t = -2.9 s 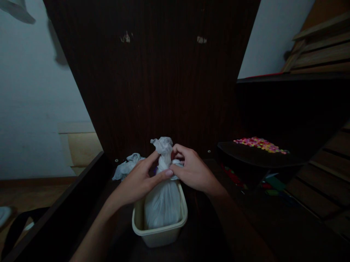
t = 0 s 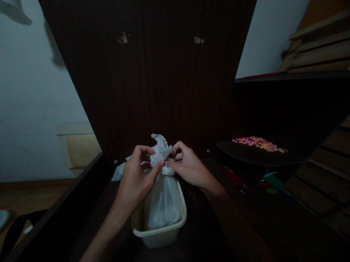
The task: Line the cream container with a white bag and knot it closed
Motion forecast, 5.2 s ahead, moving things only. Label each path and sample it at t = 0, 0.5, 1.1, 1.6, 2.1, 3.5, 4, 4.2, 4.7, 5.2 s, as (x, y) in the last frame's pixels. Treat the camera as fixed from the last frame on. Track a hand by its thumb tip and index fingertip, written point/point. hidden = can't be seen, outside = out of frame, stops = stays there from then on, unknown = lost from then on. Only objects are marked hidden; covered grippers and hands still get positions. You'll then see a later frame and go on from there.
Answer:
left hand: (164, 160)/(153, 155) (168, 162)/(159, 186) (160, 170)/(160, 169) (163, 160)/(153, 159) (172, 166)/(168, 161) (166, 171)/(168, 172) (167, 167)/(156, 158) (165, 164)/(153, 159) (168, 169)/(153, 160) (166, 165)/(160, 161)
right hand: (164, 164)/(172, 156) (164, 164)/(172, 156) (163, 170)/(168, 160) (166, 171)/(172, 168) (169, 173)/(171, 166) (173, 171)/(169, 164) (172, 170)/(169, 161) (170, 169)/(169, 162) (175, 166)/(165, 159) (173, 163)/(168, 155)

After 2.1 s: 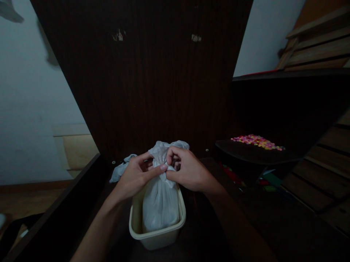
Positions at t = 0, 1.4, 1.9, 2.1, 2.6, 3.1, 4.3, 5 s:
left hand: (170, 167)/(166, 161) (164, 171)/(166, 172) (165, 167)/(154, 158) (163, 165)/(151, 160) (166, 169)/(150, 160) (164, 165)/(158, 161) (161, 168)/(161, 176) (160, 163)/(163, 164)
right hand: (167, 173)/(169, 166) (171, 171)/(167, 164) (170, 170)/(167, 162) (169, 169)/(167, 162) (173, 166)/(163, 159) (171, 163)/(166, 155) (176, 163)/(170, 157) (171, 162)/(169, 157)

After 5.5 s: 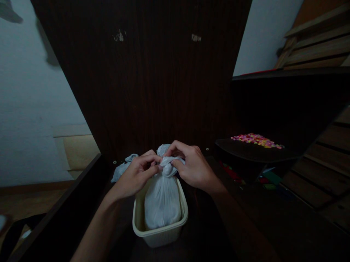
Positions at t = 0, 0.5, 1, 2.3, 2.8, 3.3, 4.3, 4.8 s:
left hand: (163, 165)/(167, 170) (165, 166)/(167, 172) (166, 165)/(161, 154) (168, 166)/(158, 154) (168, 165)/(157, 155) (166, 168)/(157, 153) (167, 168)/(160, 155) (170, 169)/(163, 163)
right hand: (174, 161)/(167, 160) (173, 159)/(167, 153) (173, 160)/(167, 150) (174, 160)/(166, 149) (175, 156)/(168, 156) (171, 158)/(163, 159) (176, 157)/(167, 158) (173, 159)/(165, 161)

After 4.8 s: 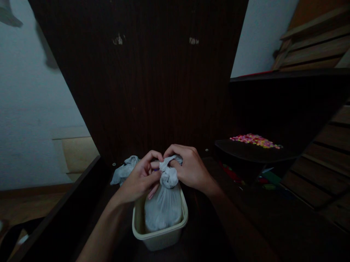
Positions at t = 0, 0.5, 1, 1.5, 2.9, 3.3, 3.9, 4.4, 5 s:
left hand: (169, 171)/(162, 165) (167, 171)/(162, 157) (169, 169)/(162, 159) (165, 166)/(158, 153) (167, 167)/(164, 157) (166, 172)/(167, 163) (165, 163)/(161, 160) (159, 164)/(154, 168) (170, 179)/(168, 161)
right hand: (173, 160)/(165, 163) (173, 158)/(165, 159) (172, 159)/(165, 161) (175, 157)/(168, 159) (173, 157)/(166, 160) (170, 158)/(168, 156) (162, 179)/(156, 161) (169, 164)/(164, 166) (174, 159)/(171, 165)

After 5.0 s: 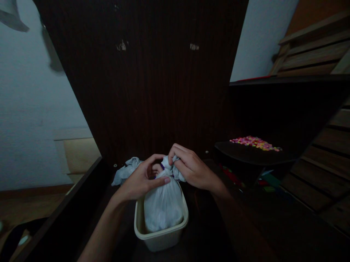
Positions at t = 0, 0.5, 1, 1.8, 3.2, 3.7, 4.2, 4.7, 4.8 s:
filled white plastic bag: (164, 199) (154, 203) (159, 201) (155, 205) (155, 224) hidden (202, 146) (195, 163) (194, 163)
cream plastic container: (161, 222) (161, 222) (161, 222) (161, 222) (161, 222) (161, 225) (161, 215) stops
left hand: (172, 180)/(169, 163) (171, 185)/(173, 158) (174, 189)/(173, 156) (175, 180)/(173, 184) (133, 200)/(140, 178) (154, 255)/(143, 185) (158, 247)/(152, 194) stops
right hand: (175, 161)/(172, 167) (180, 158)/(180, 164) (181, 155)/(180, 159) (176, 165)/(170, 164) (158, 213)/(158, 202) (173, 157)/(165, 162) (206, 127)/(200, 127) (199, 151)/(196, 148) (194, 157)/(195, 149)

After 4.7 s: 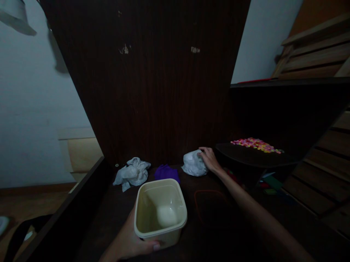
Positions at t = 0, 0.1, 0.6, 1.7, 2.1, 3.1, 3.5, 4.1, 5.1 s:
filled white plastic bag: (195, 164) (194, 164) (194, 164) (195, 167) (199, 168) (198, 173) stops
cream plastic container: (161, 212) (161, 212) (160, 212) (161, 212) (164, 217) (176, 234) (172, 228) hidden (167, 208)
purple cloth: (167, 172) (167, 172) (167, 172) (167, 172) (167, 172) (159, 172) (174, 164) (195, 200) (161, 225)
right hand: (199, 153)/(197, 149) (194, 158)/(195, 150) (192, 170)/(195, 157) (193, 170)/(195, 157) (186, 169)/(187, 162) (164, 164)/(167, 168) (181, 152)/(176, 155) (187, 167)/(187, 162) (169, 224)/(166, 224)

